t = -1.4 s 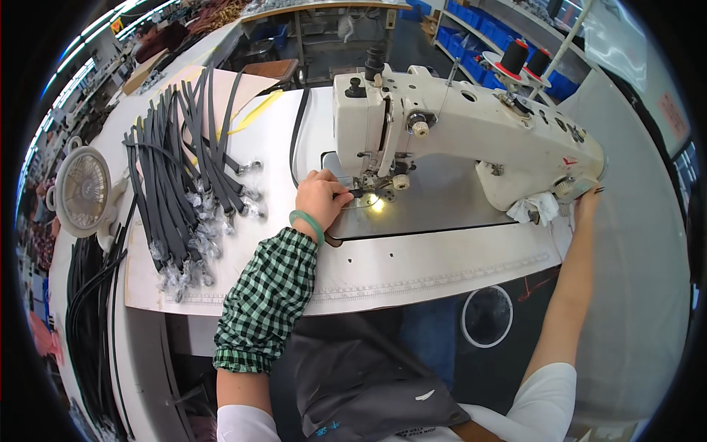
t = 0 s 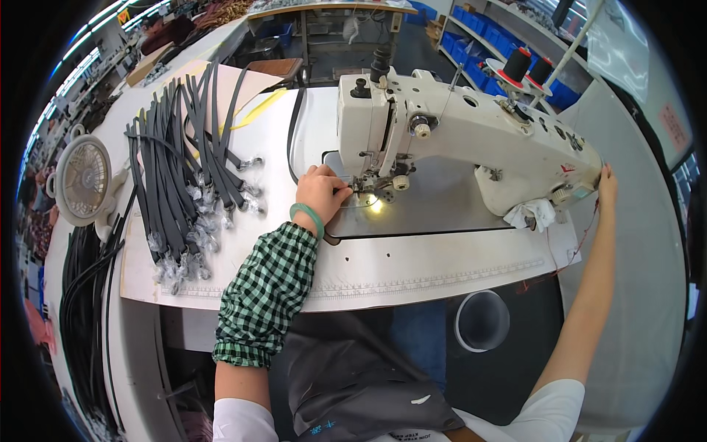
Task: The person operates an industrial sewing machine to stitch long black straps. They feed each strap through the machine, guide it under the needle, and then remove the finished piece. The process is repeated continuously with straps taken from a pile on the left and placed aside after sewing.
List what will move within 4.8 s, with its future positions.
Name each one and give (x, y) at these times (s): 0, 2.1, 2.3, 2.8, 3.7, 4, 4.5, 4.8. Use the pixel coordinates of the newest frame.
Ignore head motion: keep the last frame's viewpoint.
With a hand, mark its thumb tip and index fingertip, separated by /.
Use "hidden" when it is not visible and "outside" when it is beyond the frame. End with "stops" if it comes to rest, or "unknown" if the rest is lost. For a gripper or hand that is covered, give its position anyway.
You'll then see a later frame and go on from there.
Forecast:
black strap with wrapped metal clasps: (293, 128) (319, 260) (330, 299) (394, 342) (380, 300) (378, 289) (376, 273) (369, 233)
thread snips on red cord: hidden (387, 259) (386, 264) (389, 274) (389, 284) (391, 283) (392, 278) (390, 277)
left hand: (346, 191)/(344, 186) (375, 294)/(371, 292) (380, 312)/(378, 302) (383, 370)/(387, 353) (358, 246)/(364, 225) (359, 236)/(361, 210) stops
right hand: (606, 166)/(605, 167) (384, 252)/(373, 243) (378, 262)/(369, 252) (381, 268)/(375, 262) (383, 277)/(378, 273) (382, 276)/(375, 271) (378, 273)/(374, 265) (379, 271)/(373, 264)

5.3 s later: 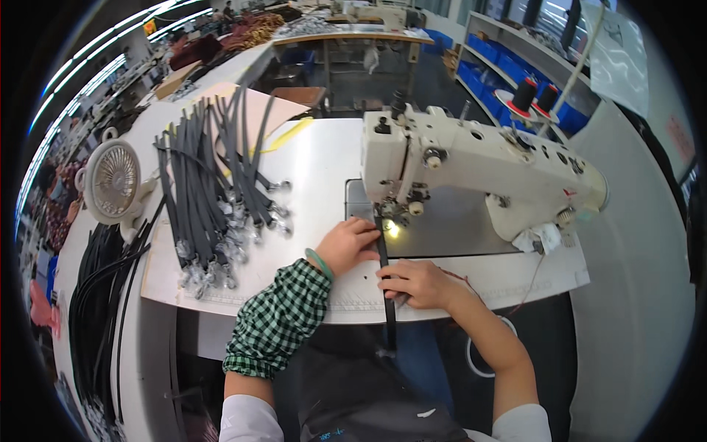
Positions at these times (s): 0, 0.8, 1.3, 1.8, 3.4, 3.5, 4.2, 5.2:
black strap with wrapped metal clasps: (382, 252) (383, 239) (382, 231) (382, 232) (375, 220) (373, 221) (376, 219) (382, 217)
left hand: (374, 257)/(377, 233) (375, 257)/(378, 232) (376, 258)/(379, 234) (375, 256)/(379, 235) (370, 241)/(379, 229) (372, 240)/(381, 229) (371, 236)/(378, 227) (372, 234)/(380, 224)
right hand: (391, 294)/(387, 287) (391, 295)/(388, 286) (395, 297)/(391, 288) (411, 289)/(392, 282) (609, 190)/(605, 196) (612, 194)/(607, 199) (610, 188)/(607, 194) (610, 200)/(604, 203)

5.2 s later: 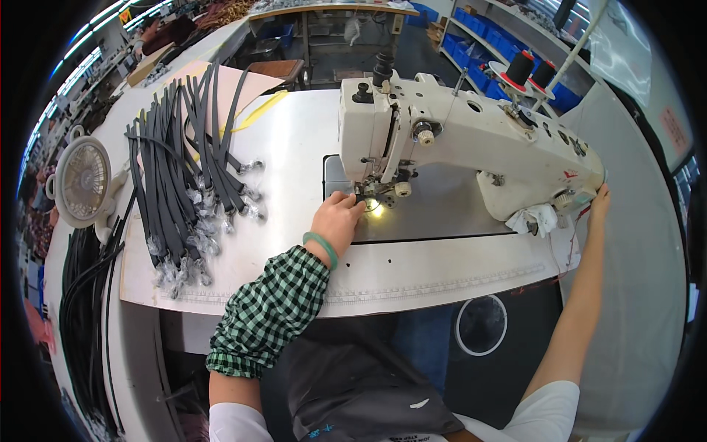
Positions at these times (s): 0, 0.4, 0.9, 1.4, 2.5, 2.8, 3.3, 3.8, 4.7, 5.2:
black strap with wrapped metal clasps: (360, 197) (358, 197) (355, 197) (359, 194) (357, 194) (355, 196) (328, 126) (312, 128) (328, 121) (328, 121)
black strap with wrapped metal clasps: hidden hidden hidden hidden hidden hidden hidden hidden (256, 250) (367, 321)
sewing machine handwheel: (602, 177) (601, 176) (596, 174) (601, 176) (600, 175) (599, 179) (594, 172) (589, 168) (608, 183) (608, 183)
left hand: (350, 216)/(358, 205) (350, 215)/(360, 204) (347, 216)/(357, 204) (352, 212)/(358, 203) (347, 214)/(357, 201) (347, 215)/(356, 202) (316, 193)/(322, 183) (318, 186)/(323, 171) (343, 334)/(368, 317) (293, 221)/(301, 201)
right hand: (601, 180)/(594, 182) (605, 169)/(603, 171) (601, 180)/(593, 183) (601, 185)/(593, 184) (603, 177)/(596, 179) (598, 192)/(590, 189) (596, 159)/(592, 161) (592, 185)/(589, 183) (368, 330)/(349, 332) (369, 360)/(367, 365)

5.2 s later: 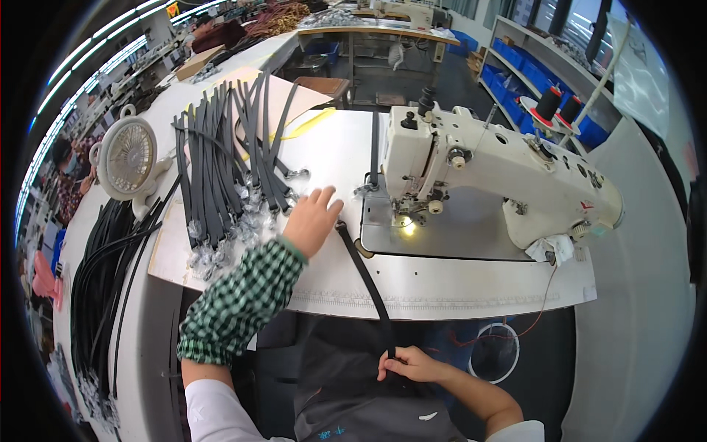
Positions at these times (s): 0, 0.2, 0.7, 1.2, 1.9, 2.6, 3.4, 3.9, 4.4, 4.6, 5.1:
black strap with wrapped metal clasps: (387, 329) (384, 328) (373, 313) (368, 317) (370, 322) stops
left hand: (330, 228)/(341, 210) (356, 253)/(362, 222) (379, 244)/(388, 226) (385, 237)/(390, 221) (379, 236)/(394, 221) (379, 235)/(393, 220) (378, 233)/(393, 218) (377, 238)/(388, 224) (375, 235)/(390, 222) stops
right hand: (383, 366)/(380, 371) (381, 353)/(375, 358) (617, 237)/(617, 232) (620, 186)/(622, 190) (615, 228)/(609, 226) (618, 221)/(613, 221) (617, 227)/(612, 221) (620, 200)/(615, 204) (620, 191)/(620, 190) (621, 190)/(622, 189) (621, 193)/(622, 197)

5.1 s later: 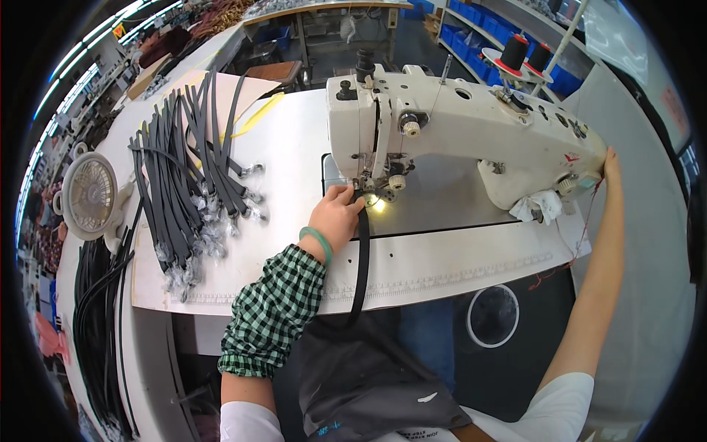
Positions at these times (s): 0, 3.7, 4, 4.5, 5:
black strap with wrapped metal clasps: hidden (305, 127) (300, 124) (298, 126) (199, 114)
black strap with wrapped metal clasps: (355, 316) (379, 300) (379, 300) (383, 307) (386, 292)
thread snips on red cord: hidden (367, 194) (363, 199) (391, 276) (396, 271)
left hand: (349, 214)/(363, 198) (334, 217)/(333, 195) (332, 218)/(331, 192) (326, 211)/(325, 185) (221, 174)/(217, 158)
right hand: (610, 143)/(610, 146) (376, 206)/(373, 196) (370, 210)/(372, 200) (376, 268)/(370, 258) (380, 261)/(376, 255)

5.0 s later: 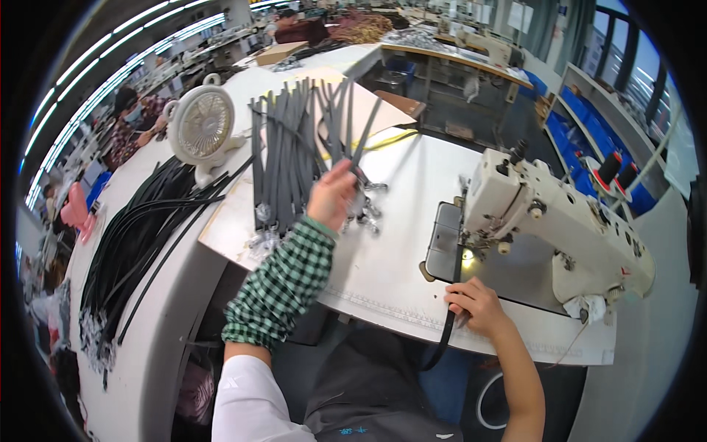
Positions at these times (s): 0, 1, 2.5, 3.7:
black strap with wrapped metal clasps: (446, 334) (442, 341) (446, 308) (457, 264)
left hand: (350, 177)/(348, 161) (301, 217)/(311, 216) (443, 278)/(455, 260) (445, 277)/(456, 259)

